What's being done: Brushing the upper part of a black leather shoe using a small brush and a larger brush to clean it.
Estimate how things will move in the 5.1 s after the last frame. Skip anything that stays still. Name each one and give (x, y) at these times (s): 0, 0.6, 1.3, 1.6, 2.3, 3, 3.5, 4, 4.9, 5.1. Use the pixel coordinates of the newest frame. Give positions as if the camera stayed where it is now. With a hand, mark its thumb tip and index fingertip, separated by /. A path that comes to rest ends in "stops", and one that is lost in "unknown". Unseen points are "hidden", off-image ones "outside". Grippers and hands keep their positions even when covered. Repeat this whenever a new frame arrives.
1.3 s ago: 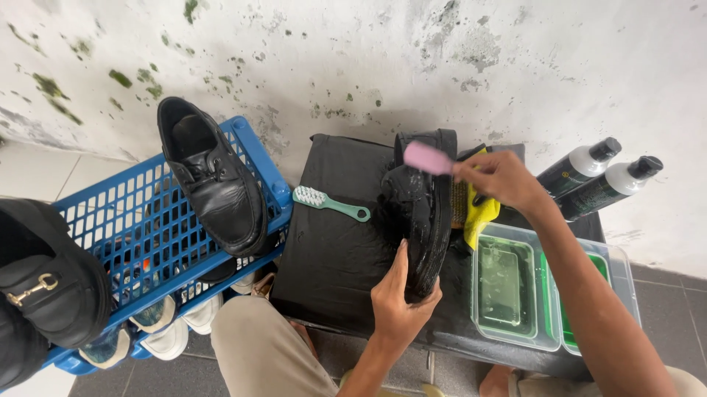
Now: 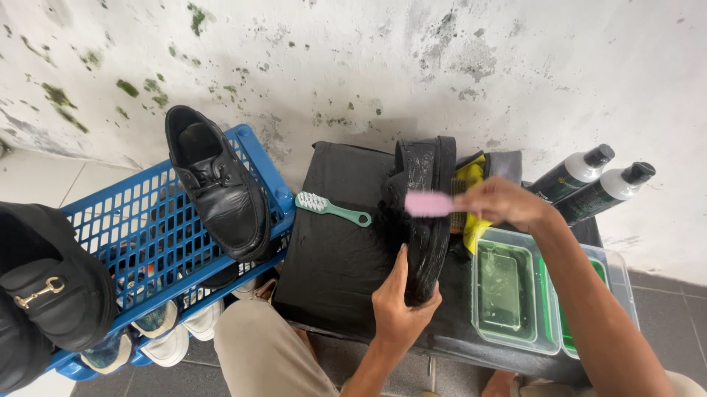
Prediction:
small pink brush: (442, 204) (437, 202) (441, 208) (438, 232) (440, 190) (446, 152) (438, 154) (422, 170) (438, 183) (425, 202)
right hand: (462, 203)/(470, 217) (458, 202)/(460, 215) (462, 213)/(469, 233) (458, 234)/(474, 251) (455, 198)/(463, 213) (458, 160)/(463, 158) (453, 162)/(456, 161) (437, 178)/(439, 173) (451, 197)/(458, 184) (440, 218)/(441, 202)

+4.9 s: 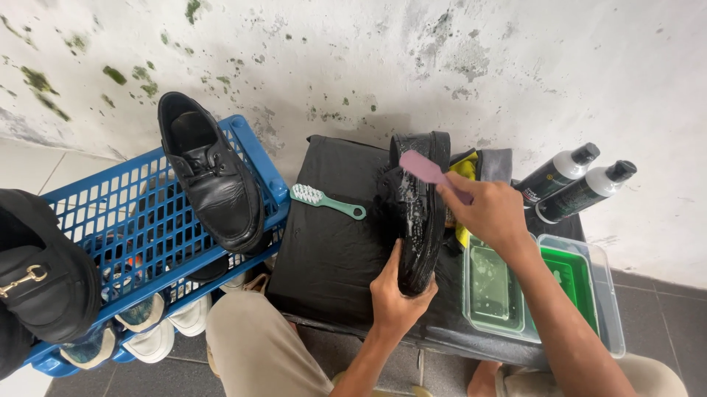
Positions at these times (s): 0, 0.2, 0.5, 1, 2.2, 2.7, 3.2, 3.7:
small pink brush: (432, 174) (420, 193) (435, 190) (431, 221) (428, 253) (426, 281) (439, 170) (441, 188)
left hand: (430, 277)/(400, 240) (429, 278)/(399, 243) (431, 277)/(401, 241) (430, 278)/(402, 242) (433, 282)/(381, 239) (437, 289)/(373, 241) (433, 279)/(401, 246) (431, 277)/(401, 244)
right hand: (445, 188)/(451, 175) (433, 208)/(434, 193) (448, 213)/(449, 200) (454, 238)/(448, 223) (455, 268)/(446, 253) (450, 294)/(441, 276) (449, 191)/(456, 182) (449, 205)/(463, 218)

